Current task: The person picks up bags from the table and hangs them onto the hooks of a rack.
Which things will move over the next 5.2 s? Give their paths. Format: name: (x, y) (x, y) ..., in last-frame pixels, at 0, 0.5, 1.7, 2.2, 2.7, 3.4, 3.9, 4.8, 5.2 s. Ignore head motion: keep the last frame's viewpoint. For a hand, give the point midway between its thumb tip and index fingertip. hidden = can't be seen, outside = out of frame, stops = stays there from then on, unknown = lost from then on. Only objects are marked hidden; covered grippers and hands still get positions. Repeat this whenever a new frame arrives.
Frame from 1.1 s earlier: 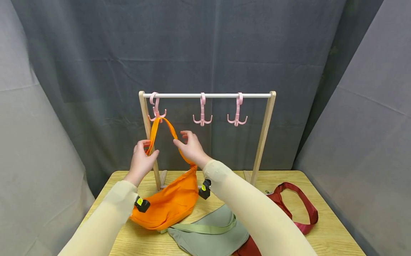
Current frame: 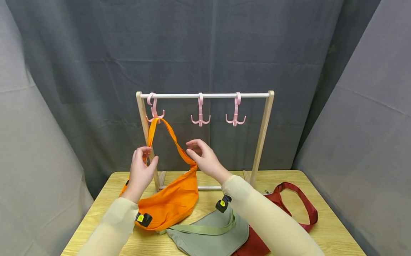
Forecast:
left hand: (162, 152) (173, 157) (184, 174) (186, 180) (189, 187) (200, 204) (206, 215) (208, 223) (210, 226)
right hand: (193, 148) (201, 151) (215, 166) (220, 175) (223, 182) (221, 198) (221, 210) (226, 223) (226, 226)

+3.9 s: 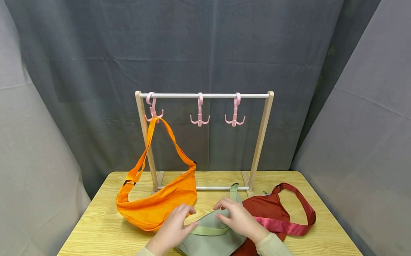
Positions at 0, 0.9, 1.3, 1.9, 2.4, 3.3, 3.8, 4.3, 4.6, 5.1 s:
left hand: (204, 215) (207, 224) (208, 226) (209, 230) (211, 233) (211, 231) (210, 230) (210, 227) (210, 225) (209, 223)
right hand: (220, 210) (224, 224) (225, 226) (226, 228) (226, 227) (224, 225) (223, 227) (223, 225) (224, 222) (224, 219)

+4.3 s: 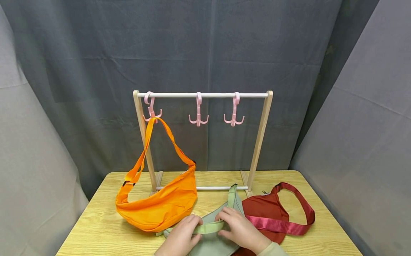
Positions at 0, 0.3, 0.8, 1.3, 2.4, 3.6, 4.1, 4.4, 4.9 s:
left hand: (209, 227) (209, 225) (209, 223) (209, 223) (208, 221) (207, 220) (205, 220) (205, 219) (205, 216)
right hand: (222, 225) (224, 222) (224, 220) (224, 218) (224, 216) (226, 214) (226, 214) (227, 212) (227, 209)

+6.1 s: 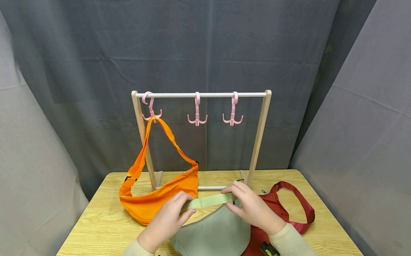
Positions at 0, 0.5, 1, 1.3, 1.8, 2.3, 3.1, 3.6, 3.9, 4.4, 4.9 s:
left hand: (202, 204) (201, 200) (200, 198) (200, 196) (200, 194) (199, 191) (198, 184) (198, 185) (201, 188) (202, 188) (204, 186)
right hand: (228, 198) (228, 195) (229, 191) (230, 191) (230, 189) (230, 185) (229, 178) stops

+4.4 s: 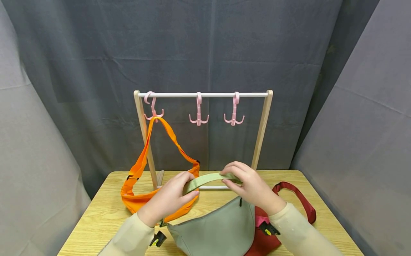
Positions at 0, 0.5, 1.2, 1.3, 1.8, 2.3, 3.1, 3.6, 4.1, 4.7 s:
left hand: (203, 188) (205, 185) (202, 183) (201, 182) (200, 181) (199, 178) (198, 173) (197, 173) (195, 171) (195, 169)
right hand: (227, 178) (227, 178) (226, 178) (225, 177) (224, 176) (223, 175) (222, 171) stops

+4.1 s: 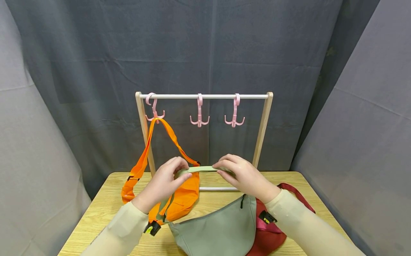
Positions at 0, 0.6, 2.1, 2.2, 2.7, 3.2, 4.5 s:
sage green shoulder bag: (216, 231) (213, 230) (207, 227) (207, 227) (203, 225) (200, 220) (196, 197)
left hand: (196, 172) (196, 170) (195, 159) (195, 158) (194, 153) (192, 147) (190, 135)
right hand: (222, 170) (223, 170) (223, 157) (223, 157) (221, 151) (219, 145) (216, 130)

